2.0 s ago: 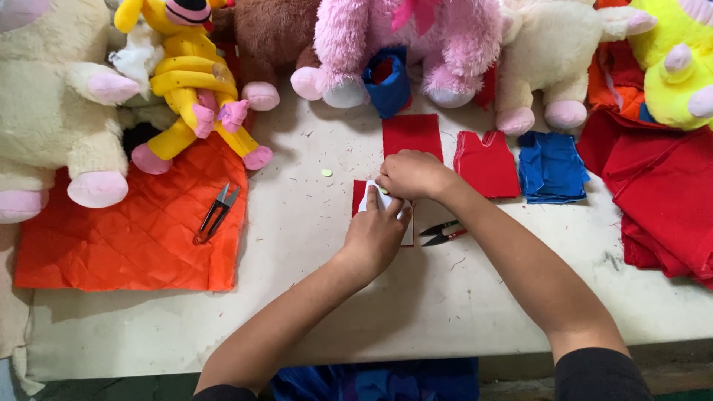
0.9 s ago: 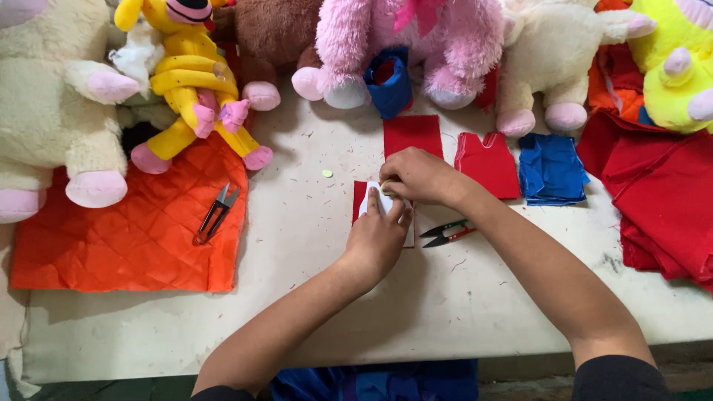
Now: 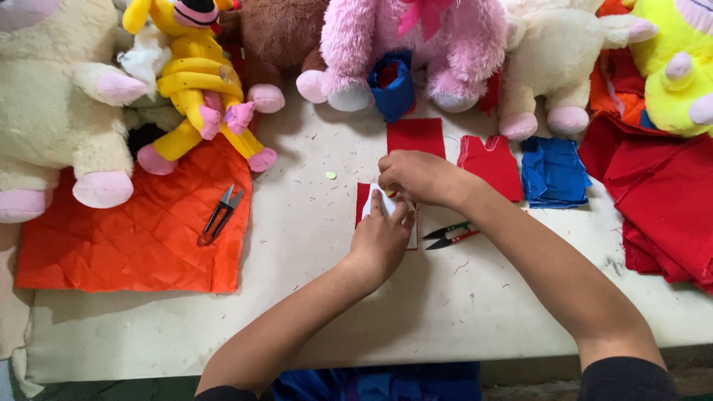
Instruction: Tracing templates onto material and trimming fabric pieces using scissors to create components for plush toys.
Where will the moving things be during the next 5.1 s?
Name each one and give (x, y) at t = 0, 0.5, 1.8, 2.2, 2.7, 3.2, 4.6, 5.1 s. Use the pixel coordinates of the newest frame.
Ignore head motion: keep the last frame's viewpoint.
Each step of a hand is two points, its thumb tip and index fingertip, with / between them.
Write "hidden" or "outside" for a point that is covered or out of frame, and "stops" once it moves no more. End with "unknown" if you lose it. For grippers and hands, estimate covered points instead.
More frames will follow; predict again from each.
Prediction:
large yellow tailor's chalk: (390, 193) (397, 197) (419, 166) (397, 177) hidden hidden hidden hidden
left hand: (389, 243)/(406, 217) (388, 243)/(406, 215) (391, 242)/(408, 217) (396, 247)/(409, 218) (413, 246)/(400, 229) (419, 238)/(404, 230) (423, 250)/(402, 232) (423, 251)/(402, 227)
right hand: (390, 192)/(395, 196) (390, 184)/(396, 193) (424, 169)/(423, 164) (402, 174)/(397, 176) (362, 223)/(355, 226) (358, 246)/(350, 247) (370, 214)/(365, 213) (366, 194)/(366, 197)

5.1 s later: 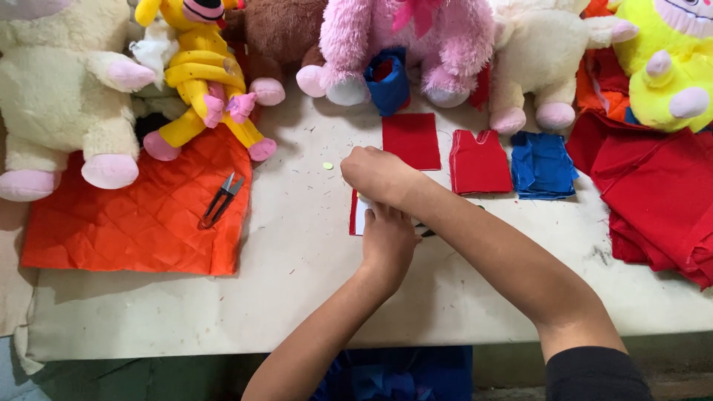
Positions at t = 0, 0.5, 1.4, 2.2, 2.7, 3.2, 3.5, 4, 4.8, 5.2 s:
white paper template: (362, 217) (362, 217) (362, 217) (355, 177) (318, 142) (305, 135) (330, 121) stops
large yellow tailor's chalk: hidden hidden hidden (387, 167) (358, 197) (334, 128) (327, 131) stops
small yellow chalk piece: (328, 166) (328, 166) (328, 166) (322, 165) hidden hidden hidden (316, 138) stops
red fabric piece: (354, 214) (354, 214) (354, 214) (354, 214) (354, 214) (354, 214) (354, 214) (397, 213) hidden hidden
green and red thread snips: (427, 229) (427, 229) (427, 229) (427, 229) (427, 229) (427, 229) (427, 229) (445, 228) hidden outside
left hand: (416, 237)/(396, 214) (418, 237)/(397, 211) (416, 240)/(403, 205) (327, 174)/(332, 158) (323, 142)/(318, 142) (312, 140)/(314, 137) (325, 147)/(324, 135) (373, 197)/(366, 191) (372, 111)/(372, 103) (364, 93)/(401, 118)
right hand: (362, 183)/(362, 186) (366, 174)/(367, 179) (372, 162)/(370, 160) (390, 155)/(380, 147) (361, 188)/(359, 191) (339, 123)/(335, 115) (392, 145)/(388, 142) (447, 232)/(445, 225) (415, 111)/(417, 104) (428, 85)/(433, 84)

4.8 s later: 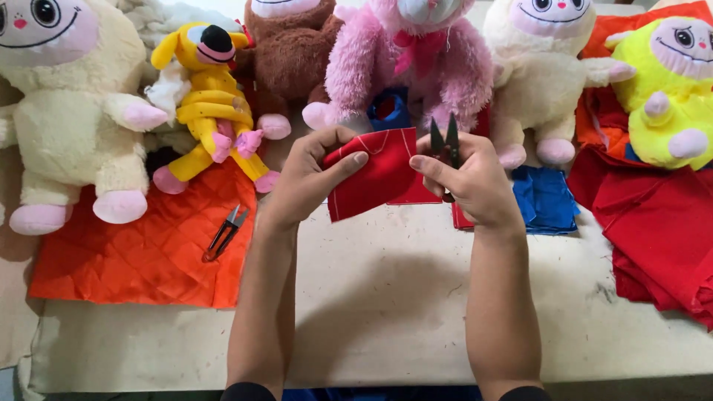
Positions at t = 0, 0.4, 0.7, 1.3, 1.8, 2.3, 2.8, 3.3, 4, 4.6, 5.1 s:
red fabric piece: hidden (406, 154) (385, 148) (354, 143) (312, 119) (313, 119) (312, 110) (321, 126) (325, 128) (334, 135) (293, 134)
green and red thread snips: (446, 150) (459, 127) (454, 137) (420, 136) (373, 141) (362, 143) (361, 129) (367, 139) (373, 139) (434, 137) (396, 98)
left hand: (370, 161)/(370, 153) (363, 142)/(400, 162) (387, 158)/(389, 137) (372, 157)/(363, 134) (338, 142)/(324, 120) (349, 151)/(341, 130) (346, 143)/(333, 117) (353, 147)/(339, 117) (343, 144)/(327, 118) (363, 156)/(358, 134) (342, 140)/(335, 119)
right hand: (412, 160)/(414, 153) (424, 137)/(429, 135) (449, 127)/(425, 133) (416, 146)/(408, 151) (413, 146)/(378, 176) (405, 158)/(383, 186) (393, 159)/(367, 163) (398, 161)/(370, 171) (399, 155)/(374, 173) (419, 145)/(415, 151) (404, 105)/(402, 100)

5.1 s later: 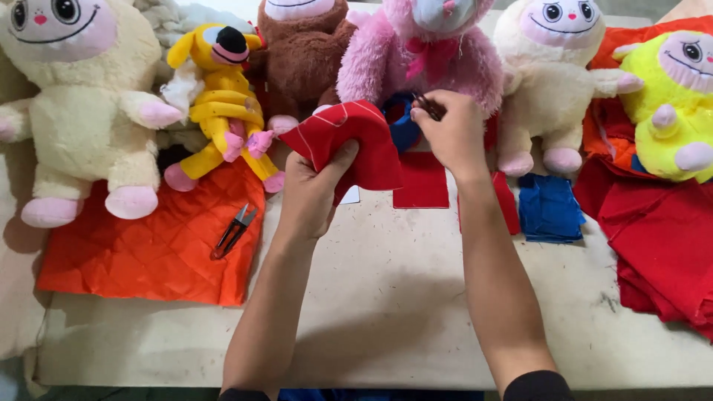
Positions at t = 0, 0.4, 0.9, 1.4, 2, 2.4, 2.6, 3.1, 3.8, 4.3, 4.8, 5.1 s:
red fabric piece: (351, 143) (366, 143) (398, 193) (414, 194) (414, 224) (413, 198) (401, 200) (416, 201) (401, 201) stops
green and red thread snips: (428, 107) (450, 157) (477, 160) (471, 177) (474, 169) (512, 167) (494, 157) (449, 186) (431, 183) (431, 181) (426, 178) (423, 177)
left hand: (356, 144)/(350, 122) (368, 149)/(371, 137) (405, 166)/(406, 161) (404, 186)/(403, 132) (402, 191)/(414, 204) (406, 180)/(415, 171) (397, 177)/(402, 163) (419, 188)/(429, 155) (407, 192)/(416, 156) stops
right hand: (415, 111)/(413, 105) (425, 156)/(414, 151) (449, 161)/(438, 156) (441, 183)/(436, 179) (446, 176)/(443, 164) (494, 170)/(471, 149) (493, 166)/(466, 160) (459, 181)/(440, 196) (437, 175)/(423, 195) (438, 177)/(424, 197) (437, 173)/(429, 202) (430, 174)/(420, 198)

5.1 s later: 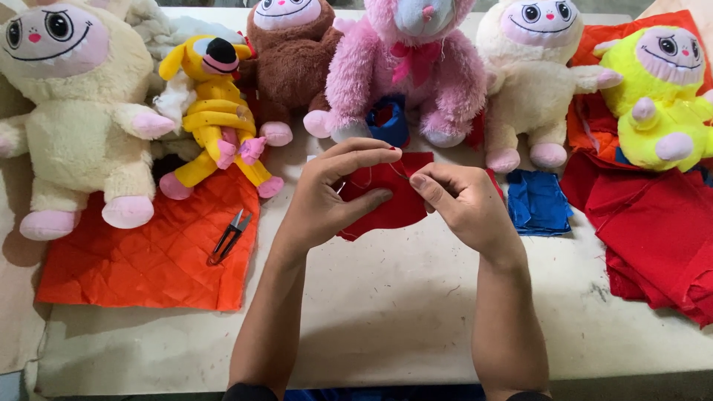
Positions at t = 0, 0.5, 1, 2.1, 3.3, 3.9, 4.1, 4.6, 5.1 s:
red fabric piece: (385, 198) (382, 204) (376, 207) (377, 209) (379, 218) (377, 218) (380, 219) (352, 185) (367, 196)
green and red thread snips: (408, 176) (402, 172) (399, 172) (392, 170) (395, 173) (408, 171) (441, 168) (421, 106) (425, 148)
left hand: (390, 191)/(397, 151) (388, 184)/(391, 142) (390, 190)/(395, 149) (392, 193)/(395, 145) (394, 209)/(398, 151) (391, 210)/(396, 148) (399, 213)/(407, 152) (365, 182)/(362, 122) (379, 193)/(383, 130)
right hand: (415, 173)/(406, 197) (405, 167)/(393, 190) (406, 167)/(394, 190) (401, 165)/(388, 192) (397, 167)/(393, 203) (417, 166)/(406, 199) (407, 167)/(412, 151) (415, 112)/(413, 103) (397, 146)/(388, 150)

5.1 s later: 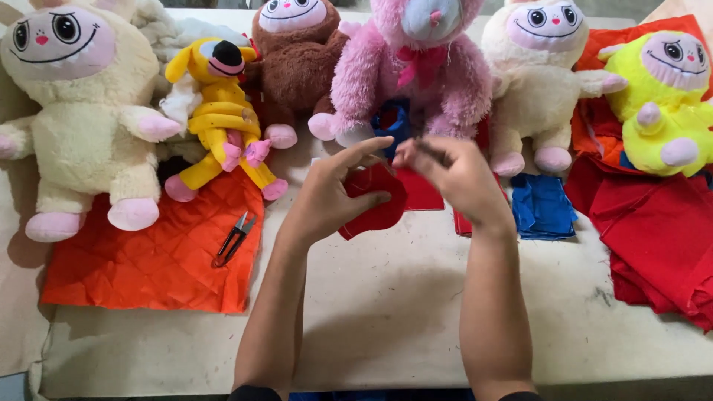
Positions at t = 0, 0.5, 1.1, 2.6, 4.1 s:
red fabric piece: (373, 200) (402, 190) (409, 178) (367, 128) (387, 136)
green and red thread snips: (432, 153) (458, 166) (471, 151) (401, 165) (404, 172)
left hand: (386, 197)/(390, 135) (389, 196)/(389, 169) (351, 152)/(377, 145) (376, 154)/(348, 108) (400, 172)/(367, 110)
right hand: (404, 150)/(395, 154) (428, 176)/(430, 177) (434, 154)/(442, 146) (412, 157)/(397, 193) (404, 156)/(389, 188)

